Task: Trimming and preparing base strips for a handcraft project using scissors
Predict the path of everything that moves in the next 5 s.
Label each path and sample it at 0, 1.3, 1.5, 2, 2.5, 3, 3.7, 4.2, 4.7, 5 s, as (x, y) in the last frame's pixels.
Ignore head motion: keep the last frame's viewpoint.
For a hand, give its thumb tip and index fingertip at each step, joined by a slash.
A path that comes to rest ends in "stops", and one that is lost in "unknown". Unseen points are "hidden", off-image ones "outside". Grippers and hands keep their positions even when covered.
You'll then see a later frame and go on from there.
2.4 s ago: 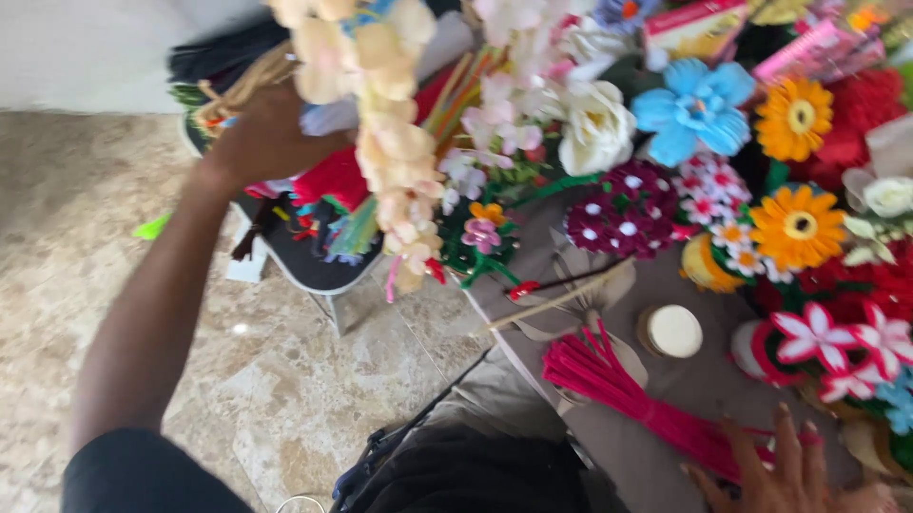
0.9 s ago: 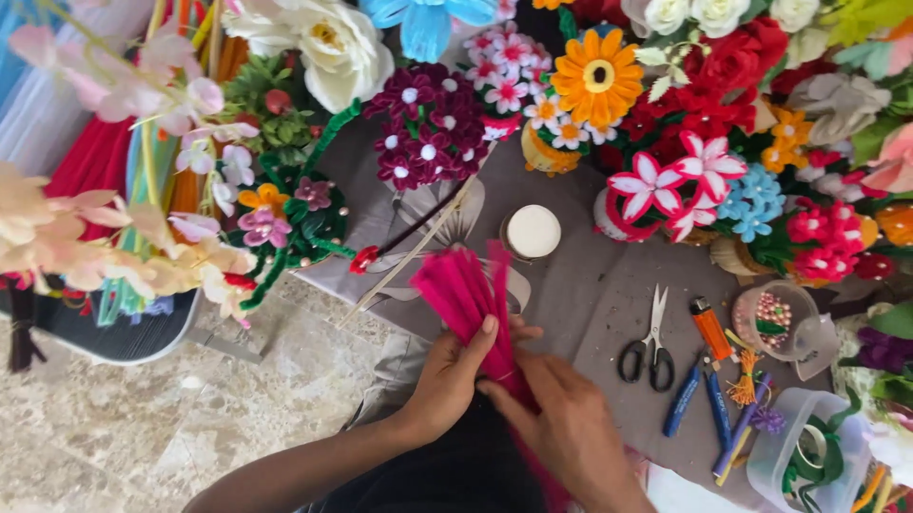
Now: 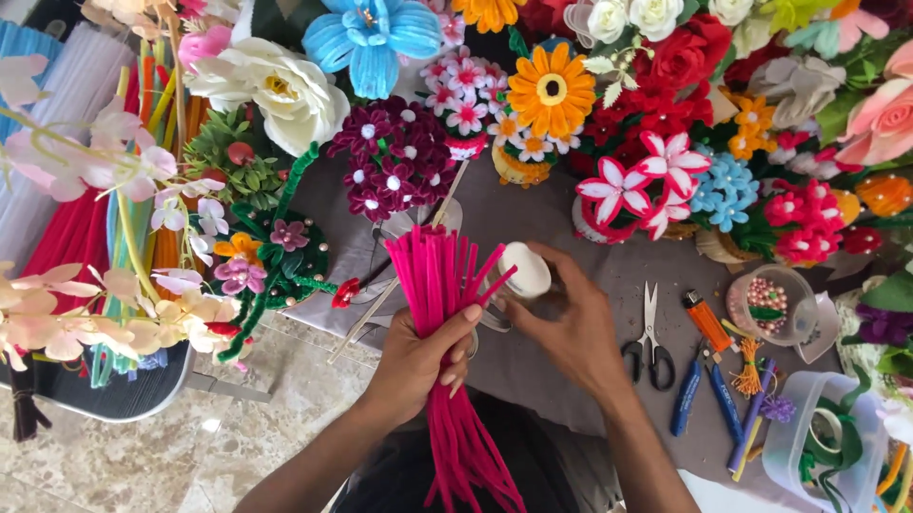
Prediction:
large bundle of magenta pipe cleaners: (445, 356) (504, 354) (508, 353) stops
small round white jar with brown tape: (522, 271) (556, 296) (560, 297) (556, 305) stops
left hand: (479, 311)/(477, 334) (553, 300)/(536, 317) (559, 299)/(545, 303) (563, 305)/(548, 302) (566, 310)/(552, 299) (568, 313)/(551, 288) (564, 315)/(548, 288) (568, 318)/(551, 293) stops
right hand: (506, 304)/(525, 247) (556, 313)/(576, 278) (560, 312)/(582, 280) (582, 298)/(572, 296) (589, 301)/(591, 291) (596, 300)/(595, 294) (603, 310)/(595, 305) stops

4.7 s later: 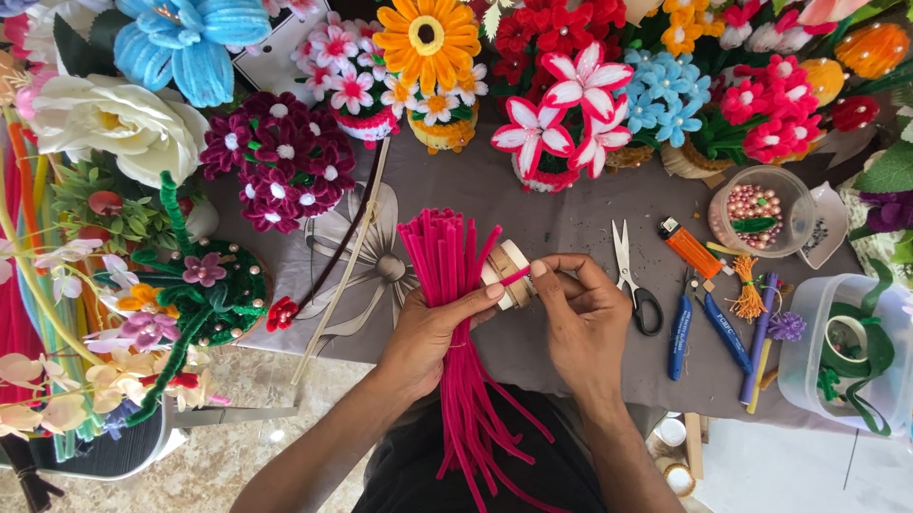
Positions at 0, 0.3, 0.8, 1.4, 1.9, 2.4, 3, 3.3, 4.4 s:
right hand: (537, 266)/(531, 267) (537, 268)/(533, 270) (539, 264)/(534, 260) (535, 273)/(532, 259) (522, 280)/(527, 254) (489, 305)/(526, 253) (489, 299)/(526, 255) (496, 301)/(534, 259) (506, 311)/(539, 268)

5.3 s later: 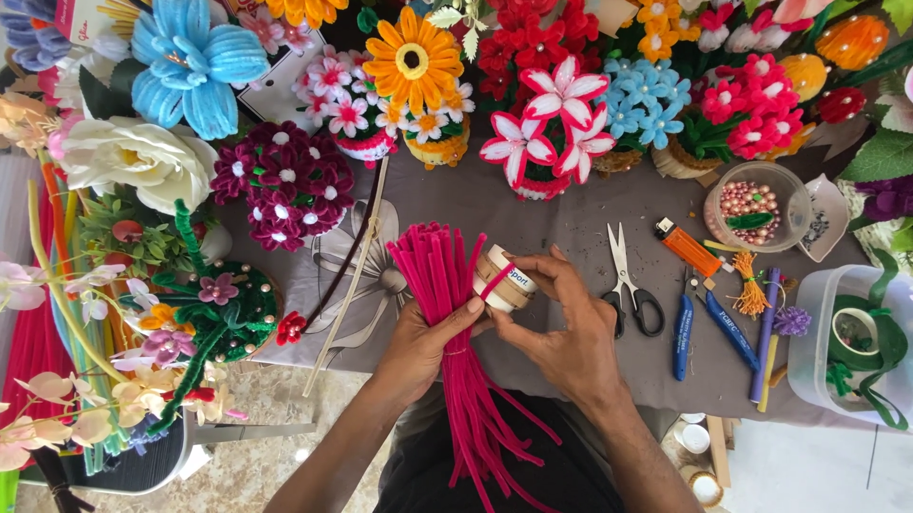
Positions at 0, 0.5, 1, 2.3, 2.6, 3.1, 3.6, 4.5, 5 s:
large bundle of magenta pipe cleaners: (456, 352) (454, 352) (452, 351) (436, 347) (436, 347) (437, 347) (429, 357) (432, 366) (481, 367)
small round white jar with brown tape: (504, 279) (499, 280) (497, 279) (469, 267) (469, 267) (470, 263) (470, 225) (466, 237) (466, 237)
left hand: (486, 299)/(484, 278) (490, 298)/(486, 274) (486, 296)/(483, 272) (459, 290)/(457, 267) (457, 287)/(457, 264) (455, 286)/(458, 269) (446, 298)/(453, 294) (447, 304)/(455, 295) (508, 330)/(519, 326)
right hand: (496, 312)/(521, 265) (492, 311)/(515, 262) (493, 310)/(515, 263) (477, 302)/(459, 249) (472, 301)/(456, 244) (475, 299)/(459, 241) (470, 265)/(456, 222) (461, 305)/(457, 293) (526, 288)/(528, 305)

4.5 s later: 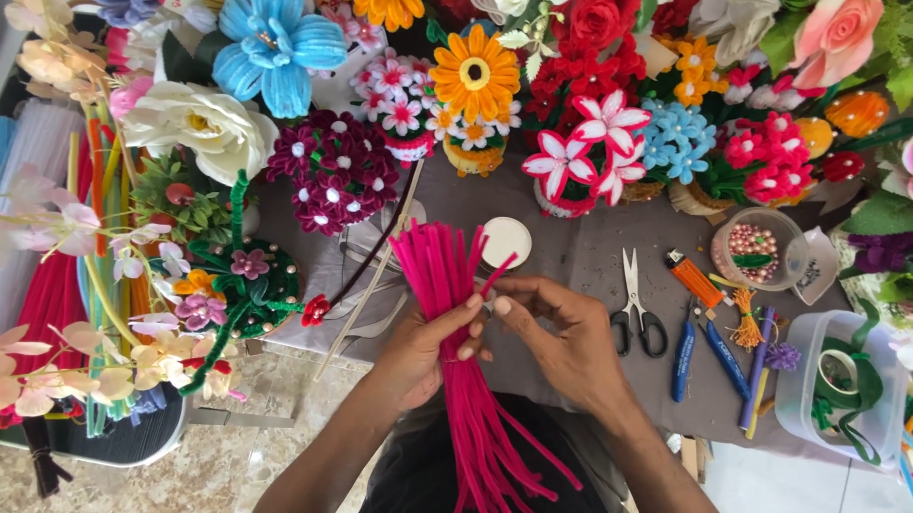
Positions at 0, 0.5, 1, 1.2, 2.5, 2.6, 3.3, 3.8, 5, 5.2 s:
large bundle of magenta pipe cleaners: (459, 359) (510, 364) (520, 366) (521, 363) (493, 370) (489, 372) (452, 367) (446, 360) (395, 381) (394, 382)
left hand: (481, 302)/(487, 295) (540, 332)/(547, 330) (549, 324)/(559, 333) (547, 320)/(558, 328) (532, 337)/(542, 342) (528, 342)/(535, 346) (491, 334)/(501, 343) (483, 335)/(488, 346) (431, 371)/(445, 366) (424, 373)/(457, 344)
right hand: (498, 303)/(495, 291) (559, 295)/(559, 311) (566, 304)/(570, 320) (573, 306)/(573, 318) (540, 327)/(537, 334) (540, 325)/(538, 339) (509, 336)/(502, 337) (500, 321)/(496, 326) (487, 322)/(484, 352) (501, 309)/(495, 346)

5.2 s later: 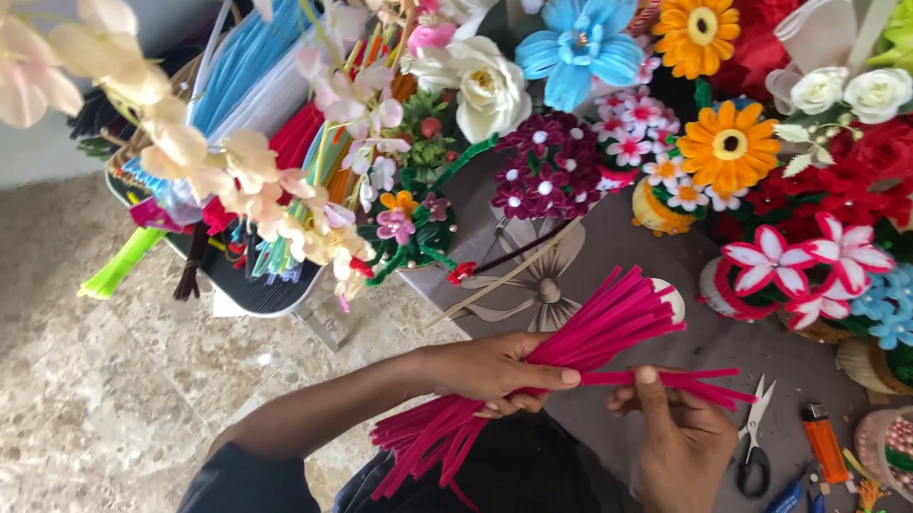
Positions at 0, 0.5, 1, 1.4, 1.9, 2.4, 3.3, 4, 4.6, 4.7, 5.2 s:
large bundle of magenta pipe cleaners: (531, 370) (512, 383) (498, 389) (492, 391) (486, 383) (479, 391) (484, 399) (486, 408) (508, 422) (502, 429) (475, 432)
small bunch of magenta pipe cleaners: (649, 378) (618, 382) (614, 380) (602, 383) (629, 366) (627, 361) (636, 355) (657, 376) (643, 389) (647, 403) (698, 460)
left hand: (572, 380)/(600, 370) (548, 395)/(560, 398) (541, 395)/(531, 412) (535, 389)/(531, 423) (521, 387)/(536, 398) (521, 392)/(522, 412) (525, 405)/(536, 416) (524, 412)/(539, 421) (551, 436)/(565, 433) (545, 444)/(545, 444) (518, 433)/(497, 471)
right hand: (645, 363)/(618, 391) (599, 376)/(591, 378) (591, 360)/(581, 380) (577, 371)/(558, 398) (609, 350)/(583, 378) (606, 358)/(580, 368) (602, 364)/(588, 357) (634, 368)/(614, 374) (673, 365)/(647, 395) (680, 373)/(656, 416) (757, 443)/(698, 474)

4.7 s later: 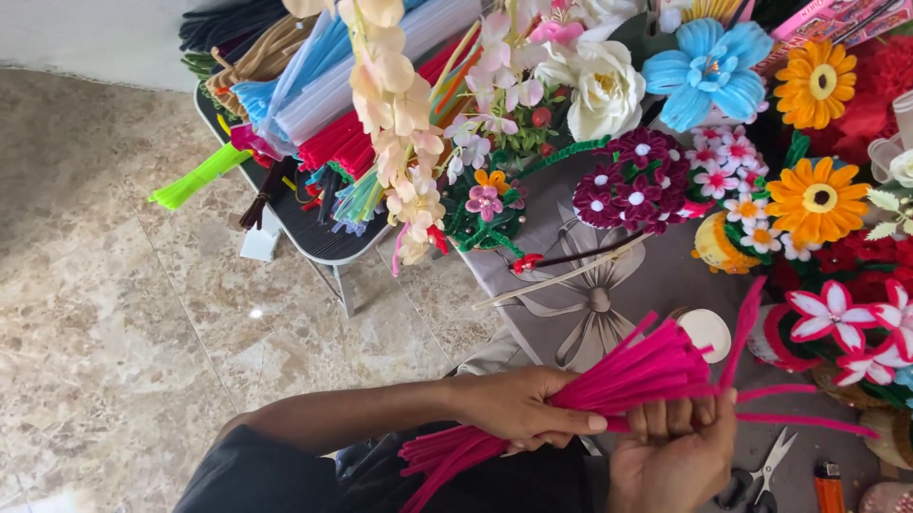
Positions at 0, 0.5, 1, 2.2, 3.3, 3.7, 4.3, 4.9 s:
large bundle of magenta pipe cleaners: (556, 405) (541, 399) (541, 394) (502, 365) (475, 363) (506, 392) (497, 356) (385, 359)
small bunch of magenta pipe cleaners: (692, 413) (753, 467) (776, 471) (878, 501) (670, 414) (649, 383) (539, 353) hidden
left hand: (602, 425)/(594, 428) (586, 407)/(553, 439) (589, 393)/(559, 417) (540, 382)/(498, 392) (510, 371)/(534, 369) (549, 403)/(573, 413) (540, 429)/(525, 387) (407, 336)/(429, 367)
right hand: (731, 391)/(699, 427) (819, 460)/(750, 480) (882, 476)/(803, 489) outside (640, 405)/(635, 409) (628, 368)/(635, 424) (556, 389)/(533, 392) (442, 410)/(462, 356)

